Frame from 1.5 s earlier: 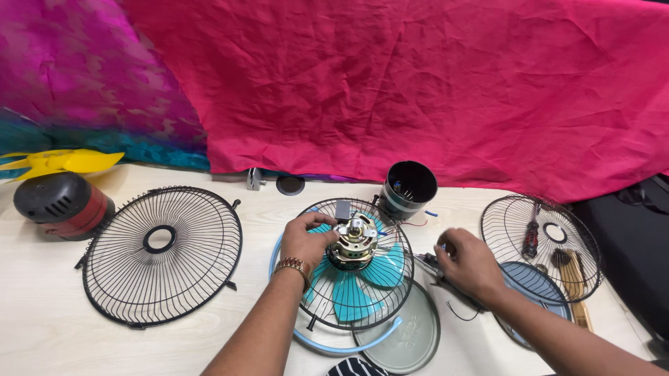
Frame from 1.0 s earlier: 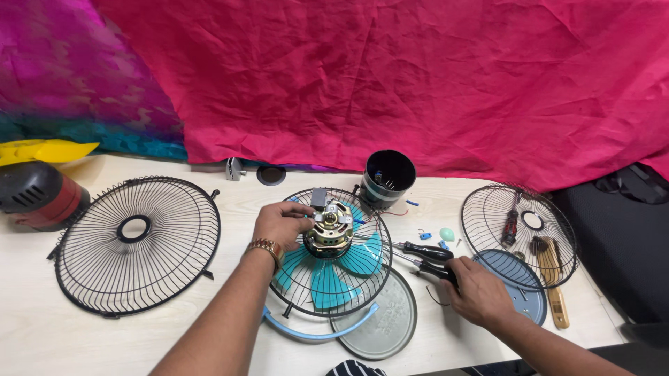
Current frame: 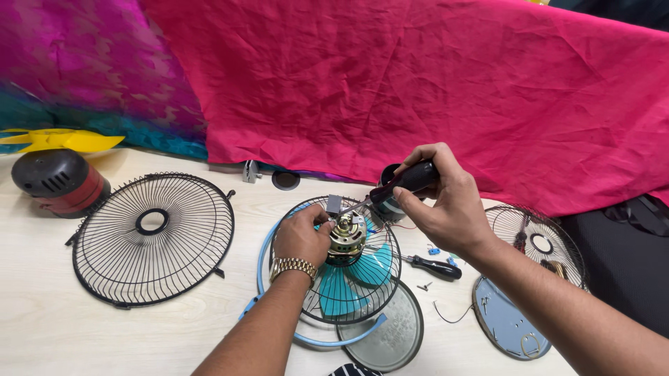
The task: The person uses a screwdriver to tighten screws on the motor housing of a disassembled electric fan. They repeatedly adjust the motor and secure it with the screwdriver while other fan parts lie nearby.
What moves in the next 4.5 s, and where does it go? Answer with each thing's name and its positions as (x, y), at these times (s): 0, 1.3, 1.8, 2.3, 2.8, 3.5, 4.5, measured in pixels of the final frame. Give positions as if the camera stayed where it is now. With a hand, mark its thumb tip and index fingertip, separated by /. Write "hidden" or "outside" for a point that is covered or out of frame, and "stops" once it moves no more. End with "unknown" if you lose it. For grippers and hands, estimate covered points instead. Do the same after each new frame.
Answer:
black-handled screwdriver: (395, 187) (351, 178) (351, 179) (355, 175) (364, 180) (361, 184) (354, 184)
right hand: (398, 190)/(410, 162) (338, 169)/(359, 146) (339, 159)/(349, 149) (352, 176)/(347, 139) (365, 172)/(379, 152) (357, 179)/(372, 151) (361, 190)/(338, 153)

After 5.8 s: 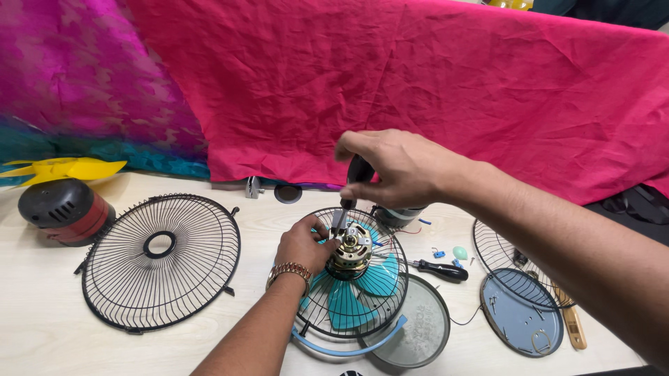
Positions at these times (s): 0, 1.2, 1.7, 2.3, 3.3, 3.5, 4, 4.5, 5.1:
right hand: (343, 196)/(347, 165) (351, 207)/(358, 181) (344, 199)/(339, 165) (352, 205)/(359, 183) (343, 183)/(367, 161) (351, 185)/(375, 167) (364, 193)/(366, 168) (352, 194)/(348, 149) (355, 193)/(347, 158)

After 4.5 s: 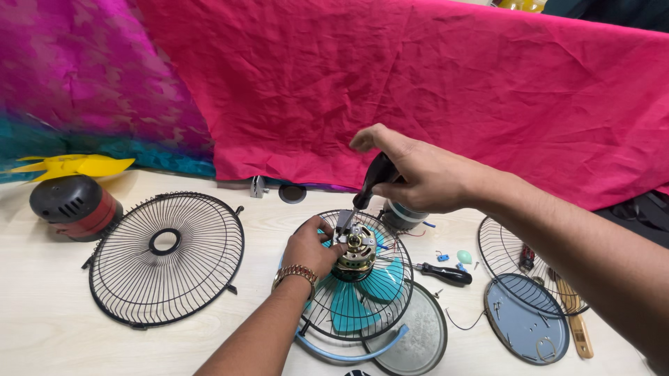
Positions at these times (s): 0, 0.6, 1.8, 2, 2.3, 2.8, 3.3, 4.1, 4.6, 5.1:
right hand: (356, 195)/(353, 150) (359, 194)/(352, 158) (365, 195)/(364, 168) (353, 196)/(350, 160) (358, 195)/(362, 171) (355, 196)/(354, 168) (350, 192)/(349, 147) (350, 194)/(351, 155) (359, 191)/(378, 168) (348, 198)/(356, 173)

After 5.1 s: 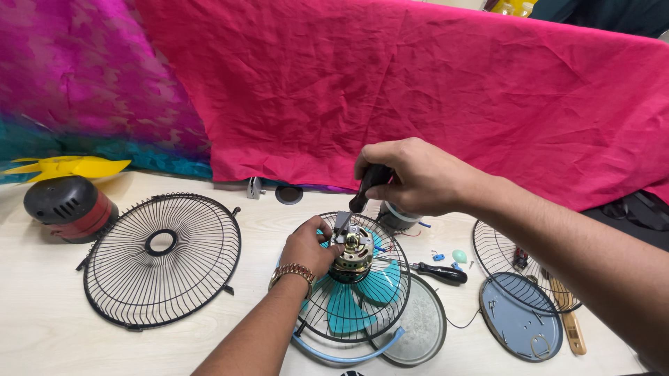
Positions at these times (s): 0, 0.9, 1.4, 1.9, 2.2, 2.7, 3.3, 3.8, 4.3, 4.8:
black-handled screwdriver: (363, 195) (385, 193) (379, 214) (378, 223) stops
left hand: (341, 249)/(327, 237) (338, 236)/(339, 231) (342, 240)/(342, 234) (347, 238)/(351, 235) (344, 242)/(348, 232) (347, 236)/(350, 232) (346, 241)/(343, 234) (342, 239)/(344, 232) (350, 243)/(341, 236) (349, 243)/(341, 231)
right hand: (350, 197)/(358, 173) (406, 211)/(390, 210) (374, 234)/(383, 237) (372, 242)/(375, 245) stops

